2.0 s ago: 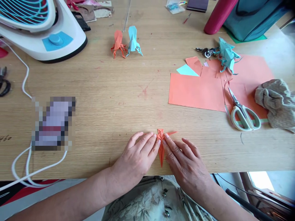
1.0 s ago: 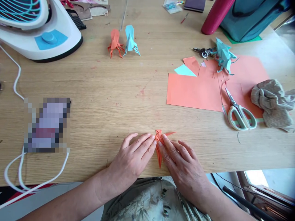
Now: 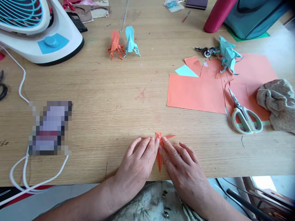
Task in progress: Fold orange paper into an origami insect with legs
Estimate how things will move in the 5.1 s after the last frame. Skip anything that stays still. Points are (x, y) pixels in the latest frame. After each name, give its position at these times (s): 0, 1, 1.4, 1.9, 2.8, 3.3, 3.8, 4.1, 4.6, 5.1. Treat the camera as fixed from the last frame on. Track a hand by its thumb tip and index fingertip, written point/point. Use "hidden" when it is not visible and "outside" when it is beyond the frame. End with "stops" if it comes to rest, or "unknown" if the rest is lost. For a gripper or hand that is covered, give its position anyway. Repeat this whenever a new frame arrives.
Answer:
partly folded orange origami insect: (159, 142) (159, 142) (159, 142) (159, 143) (158, 143) (159, 143) (161, 146) (161, 146) (159, 132) (159, 120)
left hand: (152, 155)/(158, 141) (148, 156)/(157, 142) (149, 157)/(155, 140) (150, 153)/(155, 138) (149, 156)/(152, 137) (152, 152)/(156, 141) (155, 143)/(157, 145) (154, 144)/(155, 140) (157, 123)/(152, 119) (165, 115)/(162, 113)
right hand: (168, 164)/(159, 147) (169, 164)/(159, 147) (168, 164)/(158, 147) (168, 163)/(158, 146) (166, 161)/(157, 145) (168, 161)/(158, 146) (170, 148)/(163, 144) (165, 142)/(163, 140) (167, 128)/(162, 132) (167, 116)/(166, 117)

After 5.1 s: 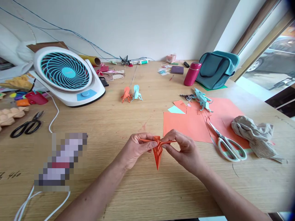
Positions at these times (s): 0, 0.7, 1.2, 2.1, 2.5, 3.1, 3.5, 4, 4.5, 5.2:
partly folded orange origami insect: (157, 148) (157, 151) (156, 150) (153, 150) (154, 150) (153, 149) (154, 150) (155, 150) (152, 150) (152, 152)
left hand: (161, 144)/(159, 142) (160, 142)/(159, 146) (162, 143)/(158, 146) (155, 148)/(160, 147) (155, 149)/(161, 148) (157, 148)/(161, 149) (157, 149)/(162, 149) (158, 149)/(162, 150) (159, 150)/(161, 151) (158, 153)/(162, 152)
right hand: (163, 144)/(162, 146) (160, 143)/(161, 144) (160, 143)/(161, 143) (163, 144)/(162, 147) (161, 145)/(163, 149) (161, 146)/(163, 151) (161, 147)/(163, 152) (159, 149)/(162, 151) (159, 151)/(163, 153) (161, 154)/(163, 155)

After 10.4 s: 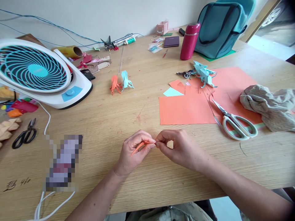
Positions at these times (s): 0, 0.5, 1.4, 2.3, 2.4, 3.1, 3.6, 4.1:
partly folded orange origami insect: (143, 144) (140, 143) (138, 143) (141, 144) (140, 143) stops

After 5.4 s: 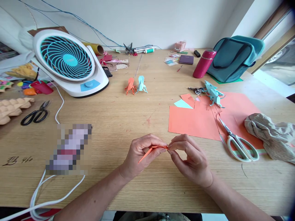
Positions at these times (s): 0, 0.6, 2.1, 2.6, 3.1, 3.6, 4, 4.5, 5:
partly folded orange origami insect: (153, 148) (154, 148) (155, 143) (154, 141) (153, 145) (153, 148) (154, 149) (153, 147) (152, 147)
left hand: (166, 149)/(168, 149) (164, 148)/(167, 148) (163, 144)/(166, 145) (163, 142)/(163, 144) (163, 144)/(164, 147) (163, 146)/(164, 149) (161, 145)/(165, 148) stops
right hand: (172, 151)/(168, 152) (169, 146)/(169, 148) (165, 145)/(166, 142) (168, 145)/(165, 146) (169, 146)/(168, 148) (169, 148)/(168, 151) (168, 148)/(167, 151) (168, 147)/(165, 146) (166, 147)/(164, 147)

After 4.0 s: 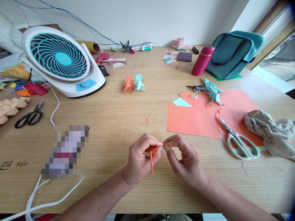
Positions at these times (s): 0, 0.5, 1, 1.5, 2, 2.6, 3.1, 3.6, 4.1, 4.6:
partly folded orange origami insect: (153, 150) (152, 148) (151, 147) (151, 143) (150, 143) (150, 142) (150, 143) (150, 144) (150, 145) (150, 147)
left hand: (160, 146)/(164, 148) (160, 146)/(163, 148) (160, 144)/(162, 148) (163, 143)/(163, 146) (166, 144)/(164, 146) (165, 142)/(163, 147) (166, 144)/(163, 147) (164, 146)/(163, 149) stops

